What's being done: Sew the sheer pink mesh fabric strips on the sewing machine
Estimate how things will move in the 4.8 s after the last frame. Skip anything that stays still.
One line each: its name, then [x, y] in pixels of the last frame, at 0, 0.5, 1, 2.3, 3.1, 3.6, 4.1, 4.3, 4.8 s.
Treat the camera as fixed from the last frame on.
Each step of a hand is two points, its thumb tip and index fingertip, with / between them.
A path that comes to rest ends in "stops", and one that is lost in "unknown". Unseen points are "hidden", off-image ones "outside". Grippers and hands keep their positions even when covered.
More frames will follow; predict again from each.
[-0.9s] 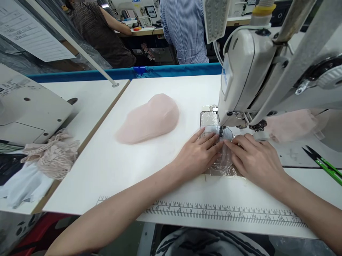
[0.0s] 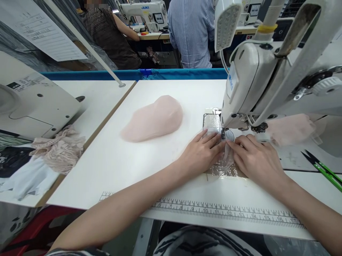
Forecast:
sheer pink mesh fabric piece: [224, 156] [222, 155] [223, 153] [221, 152] [218, 140] [218, 137] [218, 135] [218, 134] [217, 131]
left hand: [224, 153]/[227, 142] [220, 186]/[216, 170] [215, 148]/[222, 151] [221, 172]/[227, 164] [220, 153]/[225, 146] [219, 156]/[224, 149] [218, 154]/[224, 148] [219, 153]/[224, 146] [219, 149]/[223, 142]
right hand: [238, 149]/[230, 141] [237, 163]/[225, 160] [236, 155]/[229, 157] [234, 162]/[231, 165] [234, 147]/[228, 146] [234, 150]/[227, 150] [236, 150]/[227, 150] [237, 149]/[226, 149] [238, 146]/[228, 147]

